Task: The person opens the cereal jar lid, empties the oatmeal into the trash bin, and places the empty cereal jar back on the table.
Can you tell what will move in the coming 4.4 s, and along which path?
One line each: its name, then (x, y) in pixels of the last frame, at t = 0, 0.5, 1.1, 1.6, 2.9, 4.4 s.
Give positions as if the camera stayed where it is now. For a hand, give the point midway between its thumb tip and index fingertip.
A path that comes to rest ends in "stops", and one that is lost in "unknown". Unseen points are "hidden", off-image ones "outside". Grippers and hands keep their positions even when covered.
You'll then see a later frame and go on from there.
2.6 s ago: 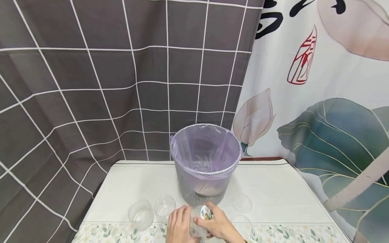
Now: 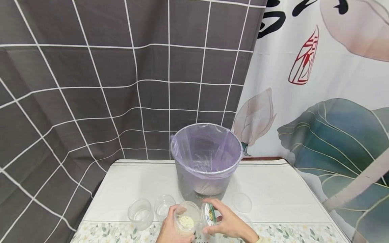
clear plastic cereal jar: (186, 221) (183, 216) (180, 211) (177, 207) (174, 199) (166, 189)
round jar lid with white and green label: (208, 215) (220, 215) (234, 215) (247, 214) (259, 215) (261, 216)
left hand: (191, 222) (188, 219) (184, 213) (182, 209) (178, 200) (170, 189)
right hand: (206, 215) (215, 215) (231, 213) (245, 212) (258, 214) (253, 181)

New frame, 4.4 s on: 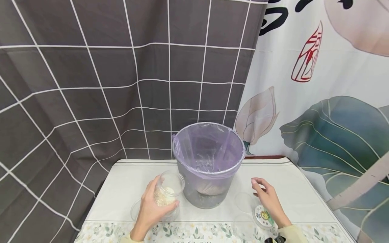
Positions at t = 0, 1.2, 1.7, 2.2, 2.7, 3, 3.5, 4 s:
clear plastic cereal jar: (168, 189) (165, 184) (164, 182) (163, 180) (162, 178) (162, 177) (163, 174) (163, 174)
left hand: (171, 189) (168, 183) (167, 180) (166, 178) (165, 177) unknown
right hand: (256, 180) (251, 149) (240, 134) (235, 134) (238, 137) stops

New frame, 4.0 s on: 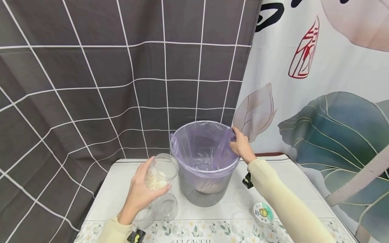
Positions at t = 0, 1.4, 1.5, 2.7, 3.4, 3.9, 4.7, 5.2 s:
clear plastic cereal jar: (160, 173) (162, 167) (162, 166) (167, 157) (167, 152) (167, 149) (170, 145) (172, 143)
left hand: (163, 171) (165, 166) (164, 166) (168, 158) (169, 153) (171, 149) (174, 145) (178, 142)

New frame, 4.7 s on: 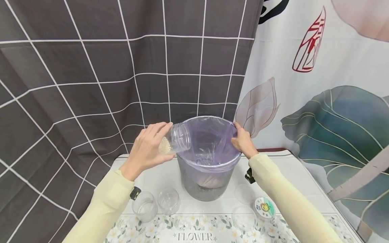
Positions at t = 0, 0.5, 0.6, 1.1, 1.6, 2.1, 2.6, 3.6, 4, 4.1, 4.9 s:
clear plastic cereal jar: (171, 140) (173, 139) (174, 139) (173, 139) (174, 137) (176, 136) (180, 134) (185, 135) stops
left hand: (175, 140) (179, 138) (179, 138) (180, 138) (181, 137) (183, 135) (185, 135) (189, 135) stops

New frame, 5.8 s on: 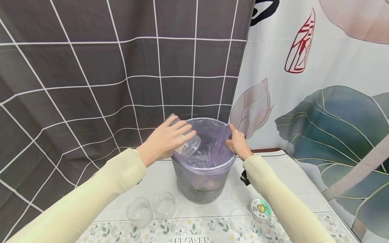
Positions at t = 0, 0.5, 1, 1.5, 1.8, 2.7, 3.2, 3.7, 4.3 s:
clear plastic cereal jar: (181, 136) (181, 135) (181, 135) (182, 135) (182, 135) (183, 137) (184, 136) (187, 136) (193, 138)

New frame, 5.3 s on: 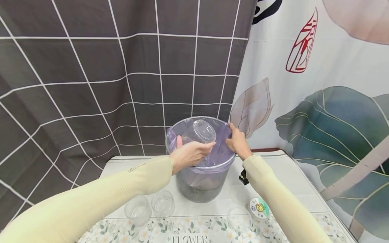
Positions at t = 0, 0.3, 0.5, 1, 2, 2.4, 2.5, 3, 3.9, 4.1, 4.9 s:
clear plastic cereal jar: (198, 140) (197, 140) (196, 139) (194, 137) (181, 132) (180, 129) (179, 128) (179, 132) (178, 133) (178, 131) (169, 125)
left hand: (194, 143) (195, 146) (194, 146) (191, 143) (191, 138) (187, 134) (186, 133) (184, 132) (185, 133) (184, 131) (171, 125)

